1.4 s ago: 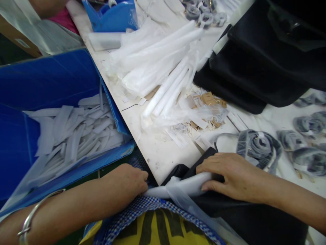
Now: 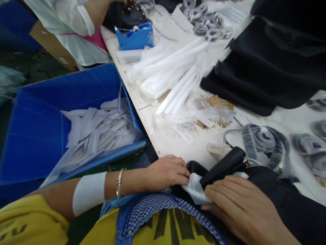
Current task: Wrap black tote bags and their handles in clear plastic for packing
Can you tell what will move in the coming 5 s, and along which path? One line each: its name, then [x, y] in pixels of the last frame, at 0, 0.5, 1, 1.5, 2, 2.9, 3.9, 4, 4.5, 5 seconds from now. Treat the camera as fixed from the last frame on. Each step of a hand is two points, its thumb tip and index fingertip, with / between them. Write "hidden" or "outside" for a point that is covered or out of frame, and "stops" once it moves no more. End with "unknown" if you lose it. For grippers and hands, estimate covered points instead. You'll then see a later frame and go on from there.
black tote bag: [270, 201] [296, 217] [270, 220] outside [235, 212] [239, 211] [224, 207] [224, 207] [249, 241] outside
clear plastic wrapping strip: [198, 191] [211, 198] [239, 222] outside [250, 227] [246, 228] stops
left hand: [184, 181]/[186, 186] [194, 187]/[189, 186] [200, 179]/[190, 183] [209, 184]/[207, 162] [203, 161]/[203, 147] [193, 162]/[192, 145] [282, 171]/[272, 166] [278, 168]/[268, 162] [277, 191]/[290, 185] [267, 205]/[268, 198]
right hand: [208, 199]/[204, 195] [214, 210]/[214, 210] [200, 189]/[196, 178] [297, 244]/[303, 217] [271, 235]/[281, 217] outside [239, 199]/[233, 186] [243, 205]/[234, 193] [312, 217]/[299, 194] [315, 236]/[299, 212]

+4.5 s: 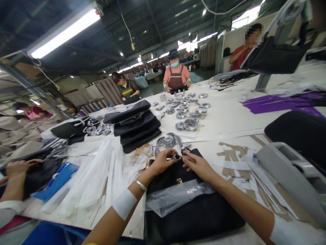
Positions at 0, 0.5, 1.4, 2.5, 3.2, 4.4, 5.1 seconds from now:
black tote bag: [186, 201] [186, 204] [185, 198] [184, 194] stops
left hand: [177, 161]/[177, 153] [175, 173]/[176, 169] [173, 182]/[179, 177] [169, 203]/[178, 192] [131, 164]/[134, 160] [153, 157]/[152, 156] [129, 134]/[130, 131]
right hand: [183, 158]/[182, 152] [182, 165]/[180, 162] [193, 193]/[177, 194] [199, 200]/[185, 193] [185, 200]/[172, 192] [171, 183]/[166, 179] unknown

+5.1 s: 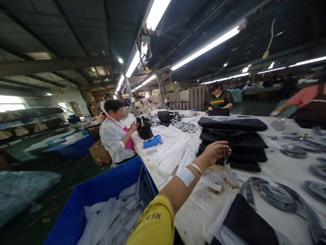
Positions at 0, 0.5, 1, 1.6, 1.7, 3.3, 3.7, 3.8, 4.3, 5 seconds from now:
small pale tag with string: [227, 165] [256, 185] [253, 194] hidden hidden hidden hidden hidden hidden hidden
left hand: [227, 147]/[229, 144] [270, 182]/[270, 178] [262, 190]/[262, 188] unknown

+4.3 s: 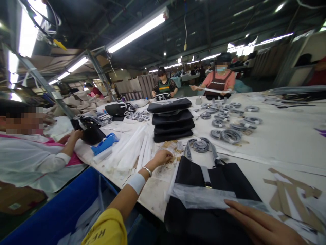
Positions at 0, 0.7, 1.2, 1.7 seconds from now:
brown hang tag with string: hidden [173, 153] [175, 147] [188, 152]
left hand: [172, 157]/[172, 156] [176, 153]/[173, 154] [171, 129]/[169, 133] [193, 119]/[195, 115]

